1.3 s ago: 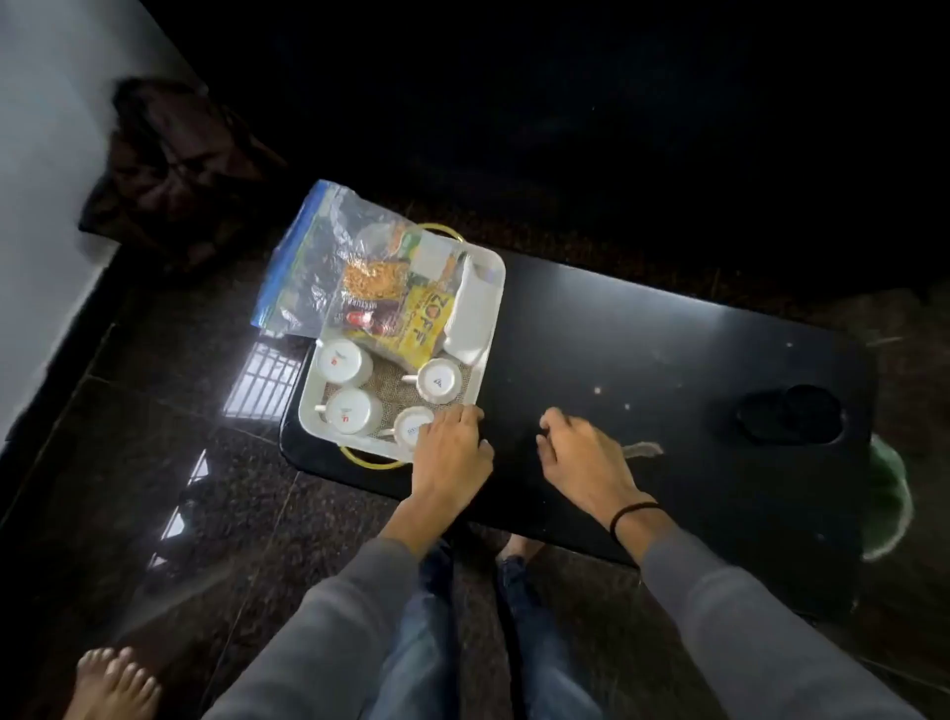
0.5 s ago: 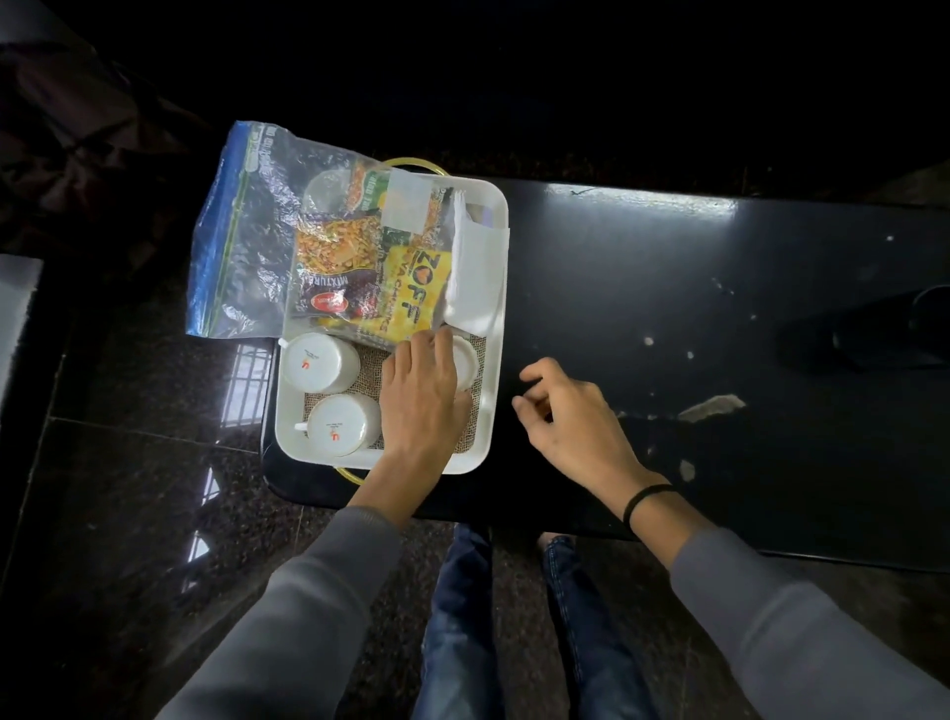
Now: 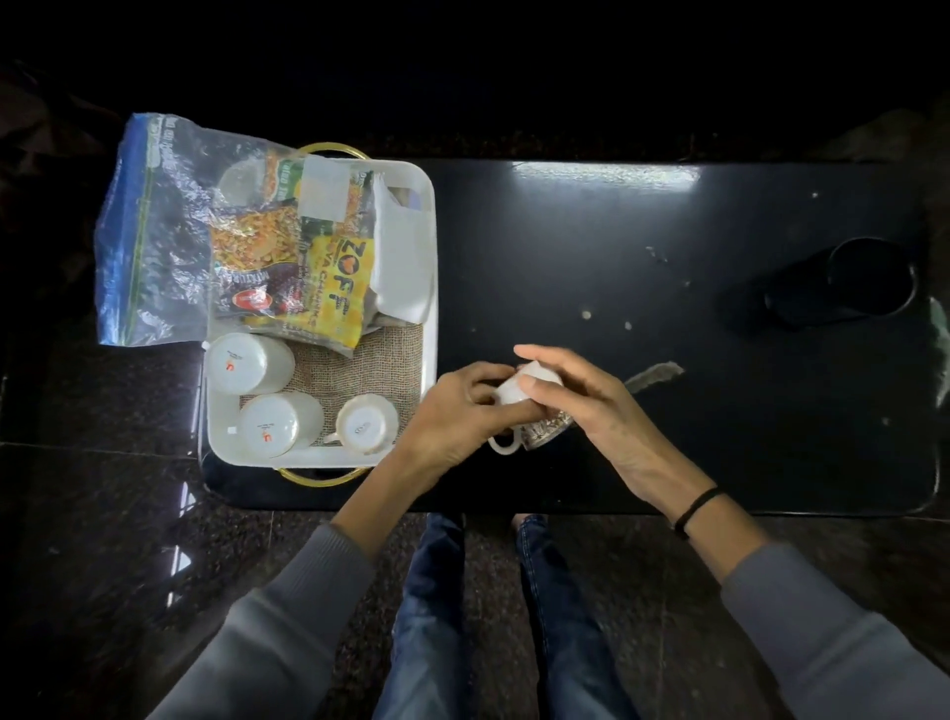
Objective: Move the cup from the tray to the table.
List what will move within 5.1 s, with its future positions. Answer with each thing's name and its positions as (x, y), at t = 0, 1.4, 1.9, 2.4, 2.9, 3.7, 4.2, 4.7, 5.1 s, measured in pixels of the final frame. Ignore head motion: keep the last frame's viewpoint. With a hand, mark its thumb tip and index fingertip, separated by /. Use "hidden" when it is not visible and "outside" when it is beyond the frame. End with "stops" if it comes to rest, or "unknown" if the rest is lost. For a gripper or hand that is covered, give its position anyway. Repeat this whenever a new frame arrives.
small patterned white cup: (533, 407) (567, 440) stops
small patterned white cup: (365, 423) (365, 423) (384, 424) (468, 370) (695, 420) (703, 437) (695, 440) (675, 431) (675, 431)
left hand: (550, 411)/(523, 374) (449, 399)/(442, 372) (386, 440)/(370, 385) (487, 368)/(461, 357) (656, 398)/(648, 386) (639, 447)/(659, 428) (646, 445)/(659, 424) (617, 384)/(622, 380) (408, 359)/(414, 354)
right hand: (526, 375)/(515, 344) (497, 358)/(524, 381) (400, 404)/(397, 415) (497, 337)/(479, 355) (696, 402)/(700, 398) (673, 463)/(694, 412) (672, 470)/(682, 412) (636, 404)/(638, 375) (425, 381)/(427, 355)

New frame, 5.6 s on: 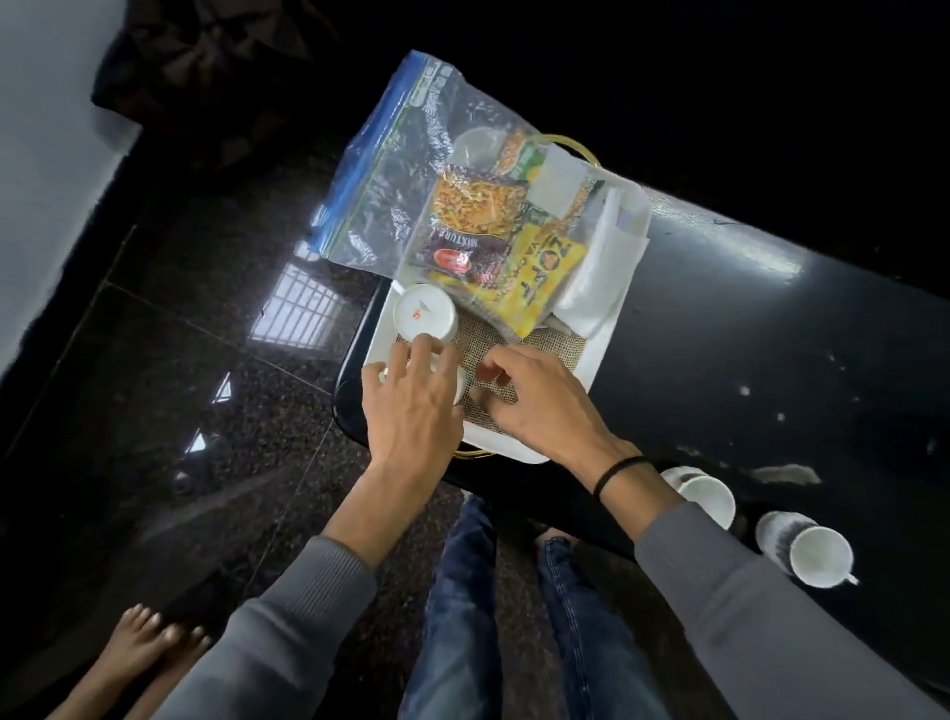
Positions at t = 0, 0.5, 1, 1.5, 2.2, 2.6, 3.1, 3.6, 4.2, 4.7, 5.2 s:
tall white mug: (450, 384) (483, 384) (668, 393) (730, 430) (713, 421) (717, 423) stops
tall white mug: (426, 315) (426, 315) (426, 315) (426, 315) (426, 315) (426, 315) (426, 315) (439, 314) (538, 343) (839, 418) (901, 469)
left hand: (458, 391)/(448, 345) (491, 411)/(487, 348) (686, 334)/(645, 362) (711, 406)/(695, 398) (687, 388)/(683, 416) (687, 391)/(679, 416) (591, 345)/(593, 340) (430, 344)/(446, 287) (567, 349)/(524, 302) (846, 386)/(830, 406) (822, 463)/(833, 449)
right hand: (472, 386)/(482, 378) (506, 351)/(499, 355) (688, 371)/(668, 365) (755, 389)/(728, 431) (726, 376)/(737, 403) (732, 360)/(744, 408) (626, 328)/(655, 355) (467, 332)/(464, 337) (580, 315)/(578, 343) (876, 415)/(860, 389) (872, 467)/(904, 429)

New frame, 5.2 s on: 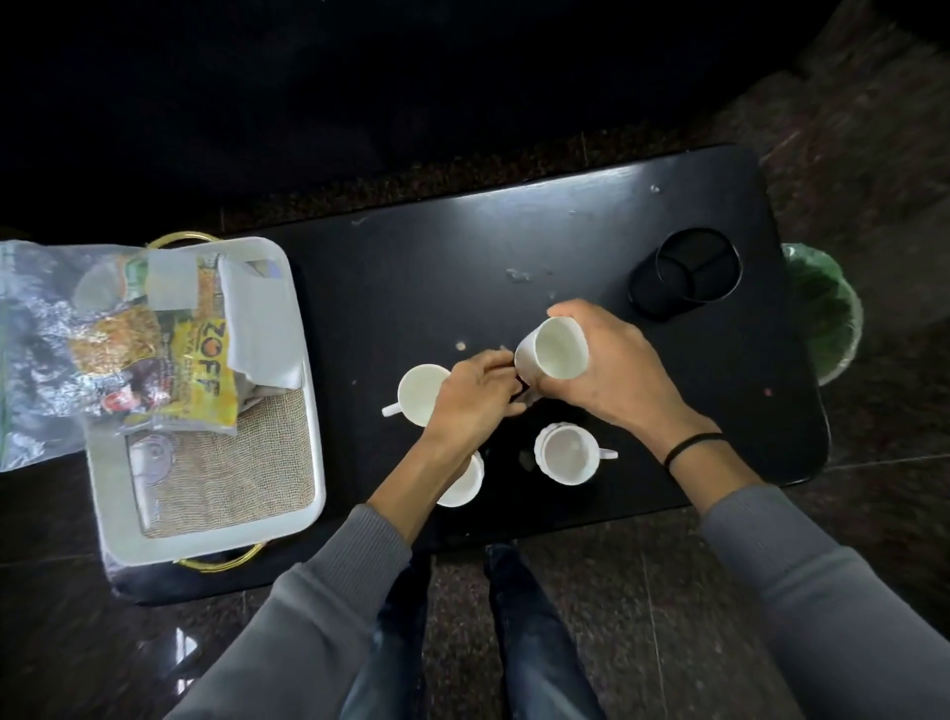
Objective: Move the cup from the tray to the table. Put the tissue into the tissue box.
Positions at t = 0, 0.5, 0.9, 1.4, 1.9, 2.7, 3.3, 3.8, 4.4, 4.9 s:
tall white mug: (552, 353) (545, 378) stops
white folded tissue: (261, 324) (261, 324) (261, 324) (261, 324) (261, 324) (231, 322) (278, 358) (442, 328) (688, 268) (703, 285)
left hand: (511, 381)/(522, 361) (513, 401)/(519, 359) (510, 394)/(519, 356) (396, 366)/(409, 324) (232, 342)/(196, 324) (185, 330)/(186, 323) (173, 335)/(209, 331) (366, 317)/(379, 315) (580, 278)/(593, 282) (623, 281)/(643, 281)
right hand: (524, 368)/(549, 315) (537, 413)/(538, 341) (517, 423)/(534, 339) (415, 372)/(404, 319) (253, 353)/(238, 315) (254, 314)/(259, 297) (215, 336)/(233, 319) (435, 321)/(440, 289) (758, 270)/(762, 248) (801, 258)/(787, 268)

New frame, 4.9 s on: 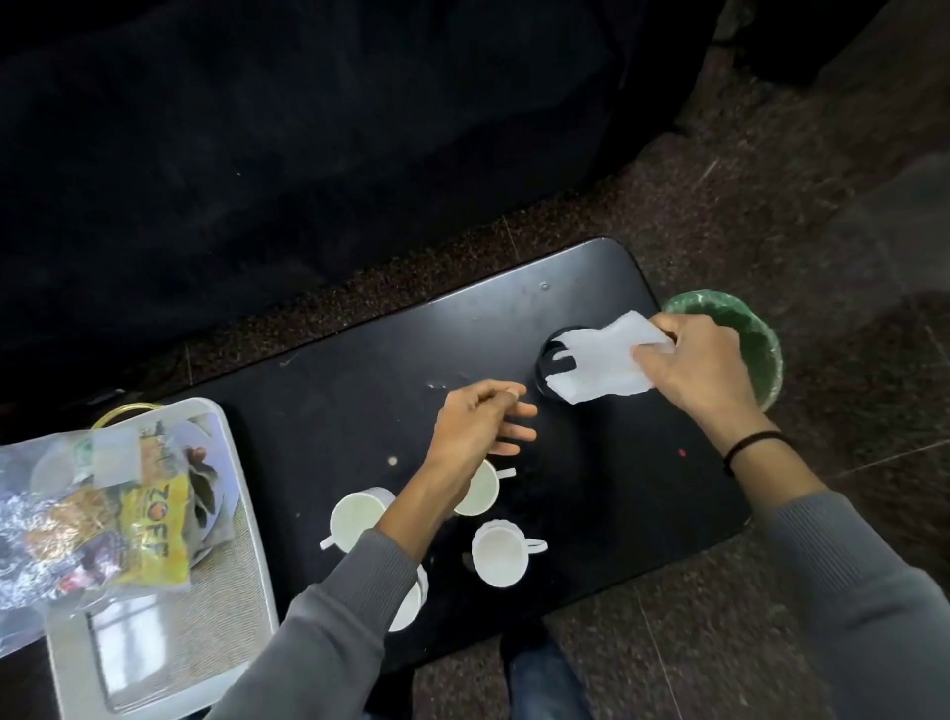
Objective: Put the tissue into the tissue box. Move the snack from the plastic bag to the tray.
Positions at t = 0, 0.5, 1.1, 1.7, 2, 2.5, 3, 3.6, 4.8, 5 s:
white folded tissue: (606, 361) (588, 353) (589, 350) (608, 344) stops
clear zip bag with blue seal: (86, 523) (86, 523) (86, 523) (86, 523) (86, 523) (86, 523) (86, 523) (22, 542) (46, 595) (49, 595)
yellow soya chunks packet: (153, 530) (153, 530) (153, 530) (153, 530) (153, 530) (153, 530) (153, 530) (85, 605) (24, 618) (23, 627)
brown mixture snack packet: (71, 539) (71, 539) (71, 539) (71, 539) (71, 539) (71, 539) (71, 539) outside outside outside
green snack packet: (85, 462) (85, 462) (85, 462) (85, 462) (85, 462) (85, 462) (85, 462) (12, 485) hidden hidden
left hand: (508, 392)/(525, 388) (530, 390)/(546, 382) (540, 389)/(555, 385) (459, 401)/(476, 398) (331, 452)/(348, 445) (131, 545)/(147, 529) outside outside outside outside
right hand: (652, 349)/(646, 356) (618, 342)/(624, 341) (592, 340)/(620, 329) (491, 385)/(512, 369) (347, 441)/(360, 422) (133, 534)/(140, 518) (55, 544)/(67, 532) outside outside outside

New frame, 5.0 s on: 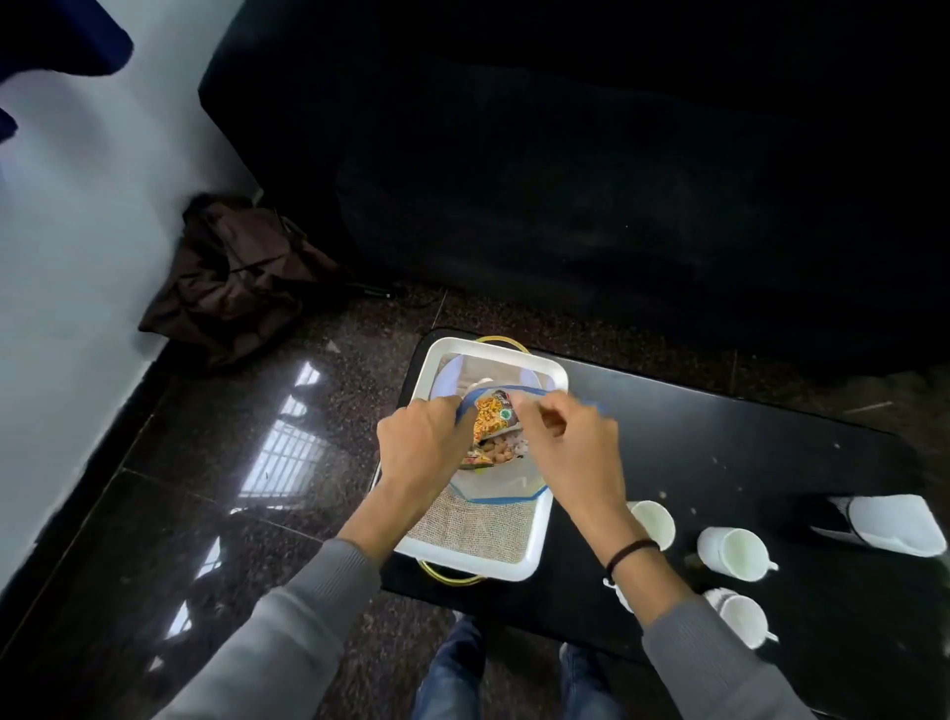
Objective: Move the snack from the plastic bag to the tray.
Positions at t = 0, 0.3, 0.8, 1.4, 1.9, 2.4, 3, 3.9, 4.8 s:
clear zip bag with blue seal: (497, 442) (530, 449) (507, 434) (517, 446) (515, 452) (513, 458) (463, 463) (408, 464) (486, 483)
yellow soya chunks packet: (490, 453) (480, 438) (464, 414) (448, 388) (480, 398) (513, 407) (556, 420) (510, 398) (503, 389)
brown mixture snack packet: (493, 417) (475, 418) (449, 420) (445, 424) (444, 433) (443, 442) (402, 448) (349, 445) (429, 440)
green snack packet: hidden hidden (445, 483) (467, 501) (465, 505) (463, 509) (415, 514) (359, 523) (438, 531)
left hand: (466, 395)/(444, 417) (490, 431)/(476, 459) (432, 369)/(465, 400) (429, 396)/(460, 408) unknown
right hand: (515, 393)/(524, 421) (504, 387)/(491, 405) (533, 395)/(487, 386) (547, 414)/(545, 418) unknown

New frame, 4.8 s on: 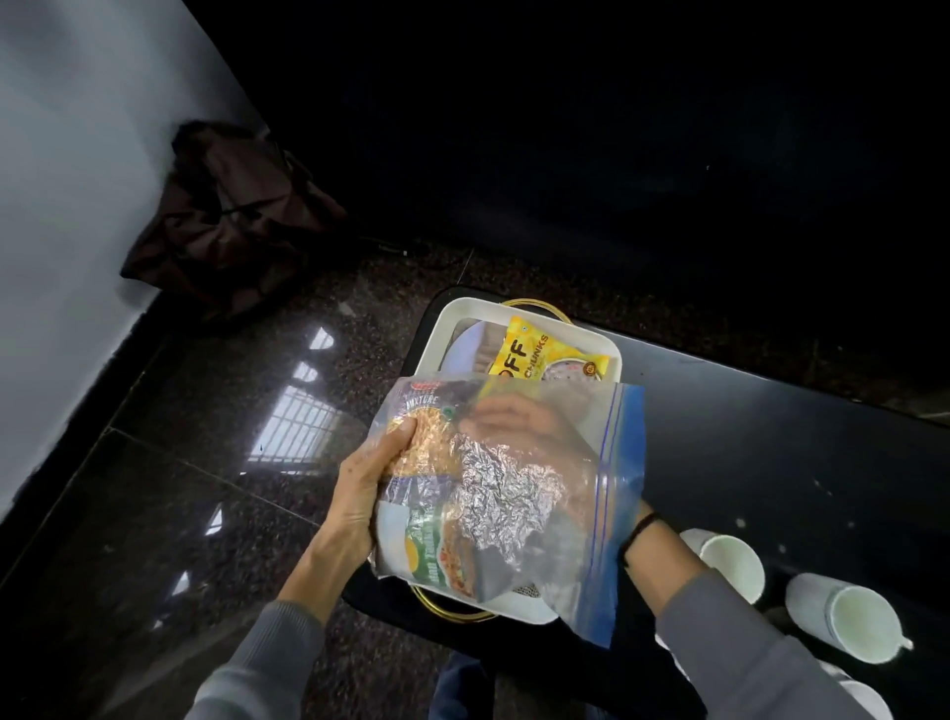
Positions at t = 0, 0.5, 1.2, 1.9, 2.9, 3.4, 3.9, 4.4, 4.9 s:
clear zip bag with blue seal: (505, 490) (539, 492) (462, 459) (418, 488) (459, 476) (502, 482) (528, 489) (514, 467) (505, 480)
brown mixture snack packet: (430, 434) (467, 431) (545, 427) (610, 428) (503, 472) stops
green snack packet: (438, 549) (464, 546) (400, 521) (361, 553) (404, 539) (449, 538) (479, 516) (491, 477) (604, 424)
left hand: (419, 433)/(428, 436) (408, 411)/(451, 418) (349, 410)/(377, 418) (309, 448)/(357, 451) (343, 429)/(377, 429) (378, 407)/(397, 407) (433, 419)/(442, 429) (398, 407)/(423, 429) (458, 442)/(463, 446)

